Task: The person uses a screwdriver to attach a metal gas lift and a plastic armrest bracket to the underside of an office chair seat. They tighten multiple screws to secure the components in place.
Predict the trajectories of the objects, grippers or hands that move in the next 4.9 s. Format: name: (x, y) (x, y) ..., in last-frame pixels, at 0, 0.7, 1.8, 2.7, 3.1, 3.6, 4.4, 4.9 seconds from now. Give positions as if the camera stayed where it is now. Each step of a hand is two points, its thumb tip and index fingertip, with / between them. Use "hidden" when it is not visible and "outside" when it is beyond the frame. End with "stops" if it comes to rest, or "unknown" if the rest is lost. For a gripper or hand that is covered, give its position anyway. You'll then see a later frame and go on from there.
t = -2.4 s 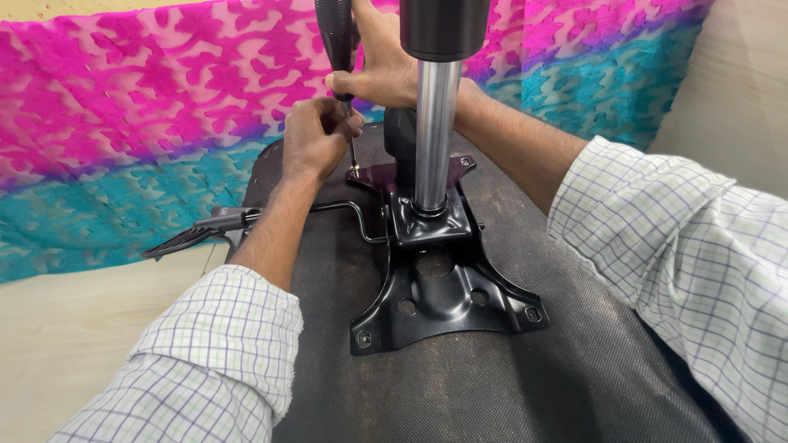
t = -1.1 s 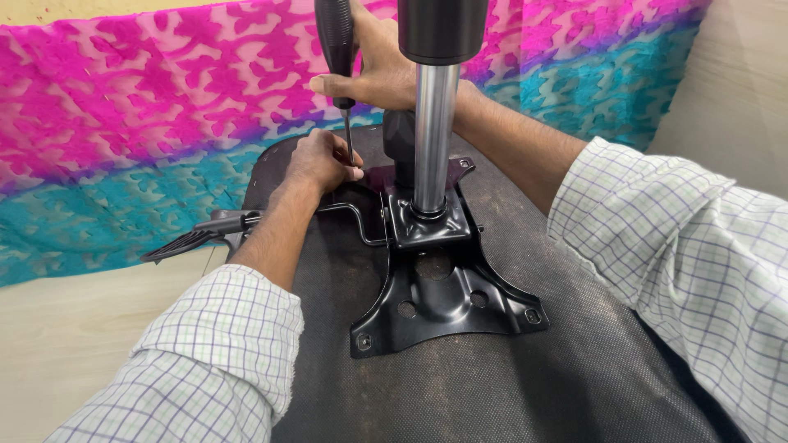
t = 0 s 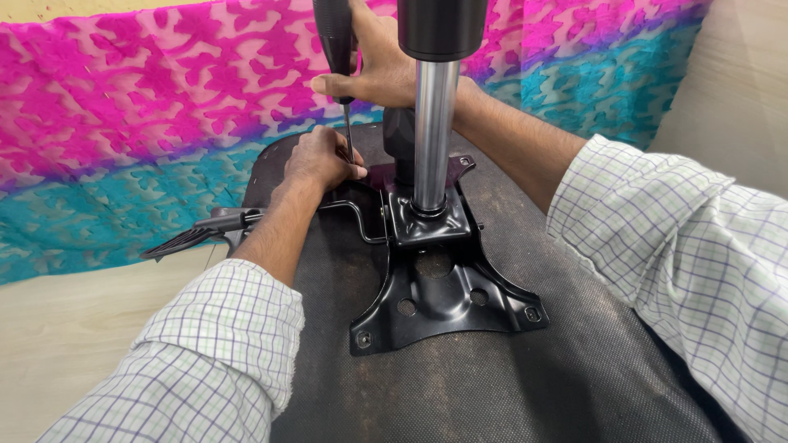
black-handled screwdriver: (340, 66) (342, 62) (339, 67) (342, 62) (351, 37) (383, 68) (516, 196) (507, 185)
left hand: (363, 174)/(359, 167) (368, 177)/(354, 163) (362, 176)/(356, 164) (366, 175)/(353, 164) (359, 165)/(348, 158) (326, 129)/(312, 133) (327, 186)/(340, 191) (295, 249)/(313, 256)
right hand: (323, 88)/outside (331, 75)/outside (335, 85)/(338, 3) (339, 73)/outside (333, 45)/outside outside (503, 165)/(517, 151) (495, 135)/(484, 155)

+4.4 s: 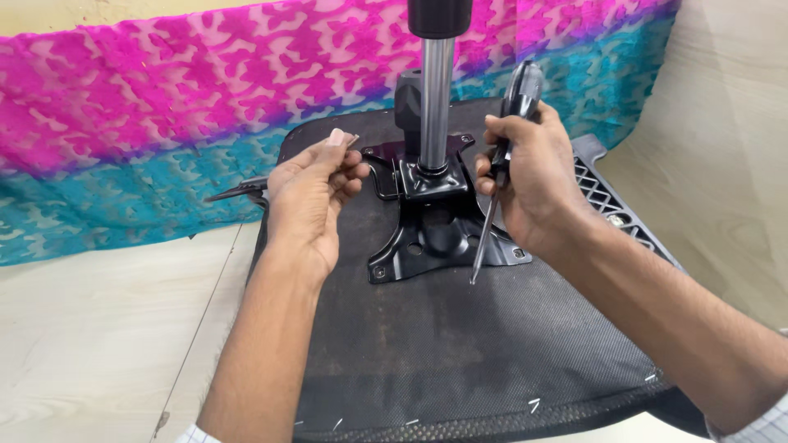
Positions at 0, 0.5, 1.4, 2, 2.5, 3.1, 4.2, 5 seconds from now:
black-handled screwdriver: (505, 150) (497, 139) (459, 116) (457, 113) (448, 118) (449, 117) (444, 107) (442, 108)
gas lift with black mounting plate and chair base: (432, 164) (432, 164) (428, 185) (430, 181) (425, 175) (434, 163) (445, 153) (432, 156)
left hand: (341, 136)/(353, 142) (313, 191)/(328, 197) (339, 161)/(351, 177) (309, 194)/(331, 201) (182, 227)/(193, 227) (212, 336)/(206, 340) (233, 356)/(215, 353) (192, 223)/(174, 233)
right hand: (494, 121)/(508, 110) (487, 94)/(478, 112) (449, 74)/(415, 79) (465, 46)/(416, 79) (458, 54)/(424, 85) (466, 48)/(435, 74) (460, 45)/(442, 63) (457, 34)/(432, 72)

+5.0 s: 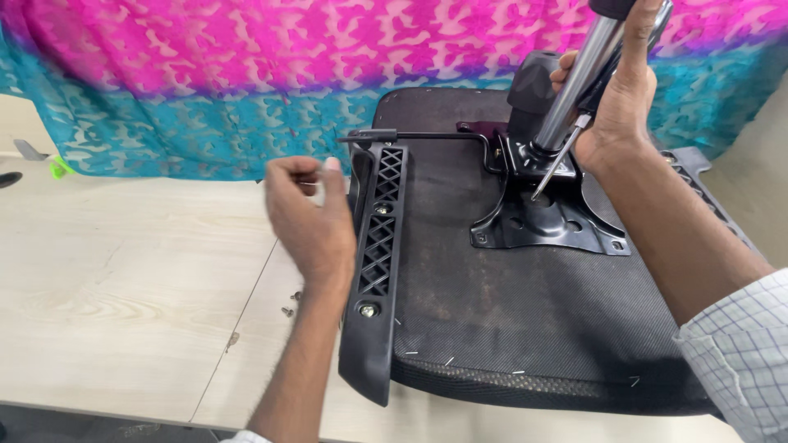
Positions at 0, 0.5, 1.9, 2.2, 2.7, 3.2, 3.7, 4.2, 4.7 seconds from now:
black-handled screwdriver: (593, 96) (608, 75) outside outside outside (306, 2) (240, 97) (238, 120) (242, 126)
gas lift with black mounting plate and chair base: (544, 145) (549, 162) (535, 151) (475, 143) (394, 115) (267, 149) (199, 198) (194, 206) (208, 203)
left hand: (335, 167)/(316, 174) (506, 157)/(475, 177) (474, 135)/(451, 153) (430, 135)/(423, 153) (373, 105)/(363, 125) (286, 146)/(265, 156) (245, 201)/(229, 212) (235, 211)/(222, 223) (243, 213)/(228, 217)
right hand: (650, 23)/(583, 59) outside/(575, 8) outside unknown

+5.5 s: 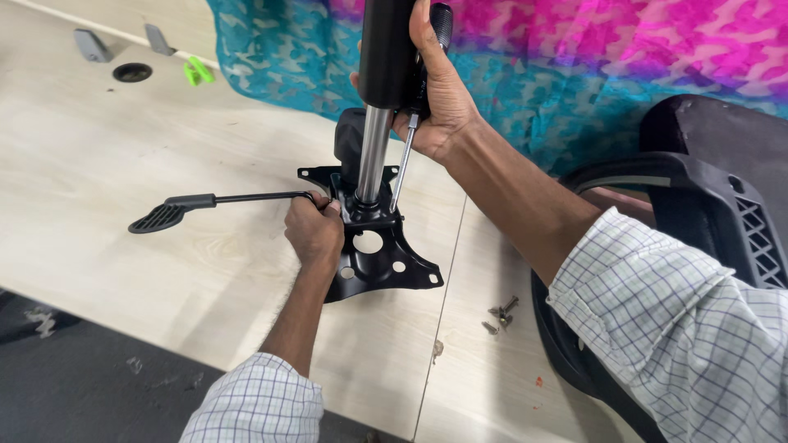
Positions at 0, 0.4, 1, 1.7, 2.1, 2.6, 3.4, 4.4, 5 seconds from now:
black-handled screwdriver: (419, 98) (335, 135) (327, 135) (368, 152) (520, 147) outside outside (772, 49) (763, 70)
gas lift with black mounting plate and chair base: (366, 201) (309, 240) (294, 221) (294, 201) stops
left hand: (335, 203)/(323, 204) (282, 246)/(268, 252) (265, 231)/(247, 238) (264, 248)/(212, 247) (431, 233)/(391, 207) (632, 207)/(581, 225) (617, 140)/(567, 157) (617, 139)/(522, 177) (699, 142)/(678, 105)
right hand: (432, 19)/(375, 46) (318, 71)/(278, 94) (292, 90)/(277, 101) (339, 86)/(335, 111) (526, 78)/(524, 103) outside outside outside outside

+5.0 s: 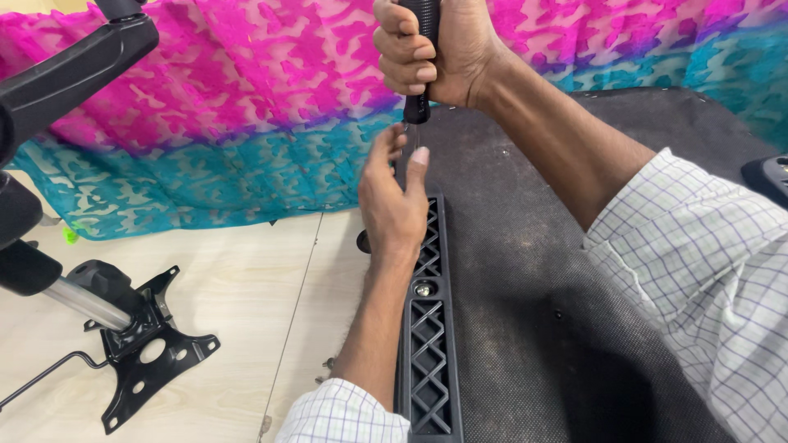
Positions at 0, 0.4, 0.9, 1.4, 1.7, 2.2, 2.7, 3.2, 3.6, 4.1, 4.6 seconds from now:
black-handled screwdriver: (417, 92) (409, 87) (412, 78) (399, 82) (374, 96) (401, 84) (395, 78) (391, 87) (395, 100) (395, 96) (399, 87)
left hand: (422, 154)/(399, 131) (422, 146)/(421, 155) (415, 160)/(417, 158) (419, 152)/(409, 161) (425, 148)/(417, 144) (403, 148)/(408, 150) (408, 152)/(402, 148) (400, 155)/(395, 142) (395, 141)/(391, 148) (406, 141)/(396, 156) (414, 151)/(401, 156)
right hand: outside/(423, 40) outside/(380, 33) (379, 79)/(410, 32) (395, 94)/(397, 39) (377, 111)/(359, 69) (391, 110)/(383, 75) (391, 103)/(393, 46) (384, 134)/(383, 87) (392, 142)/(403, 139) (397, 139)/(396, 138) (405, 134)/(396, 139)

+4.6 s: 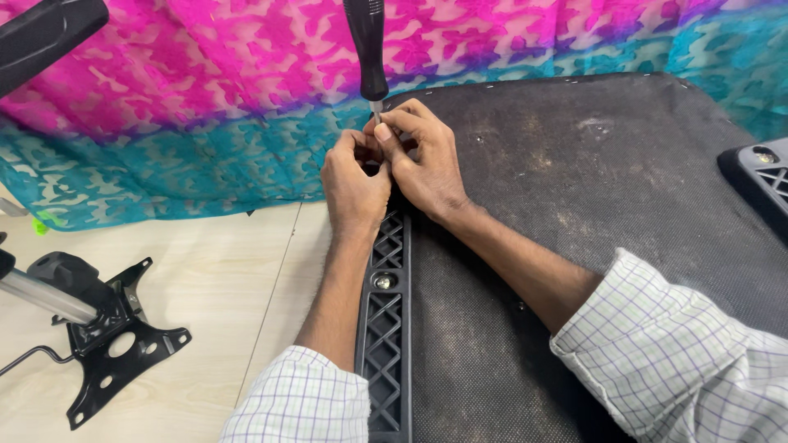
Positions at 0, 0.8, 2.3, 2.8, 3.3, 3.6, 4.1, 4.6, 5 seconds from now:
black-handled screwdriver: (373, 80) (364, 81) (364, 82) (368, 75) (352, 91) (355, 86) (368, 79) (363, 83) (373, 85)
left hand: (391, 146)/(378, 152) (371, 145)/(370, 148) (377, 157)/(374, 152) (387, 153)/(378, 144) (374, 155)/(372, 154) (380, 154)/(373, 152) (385, 145)/(381, 151) (375, 148)/(377, 146) (379, 150)/(376, 156)
right hand: (379, 129)/(371, 134) (359, 144)/(371, 135) (363, 147)/(370, 128) (376, 142)/(378, 129) (362, 153)/(369, 138) (368, 150)/(376, 138) (376, 144)/(373, 134) (362, 144)/(374, 138) (363, 147)/(373, 135)

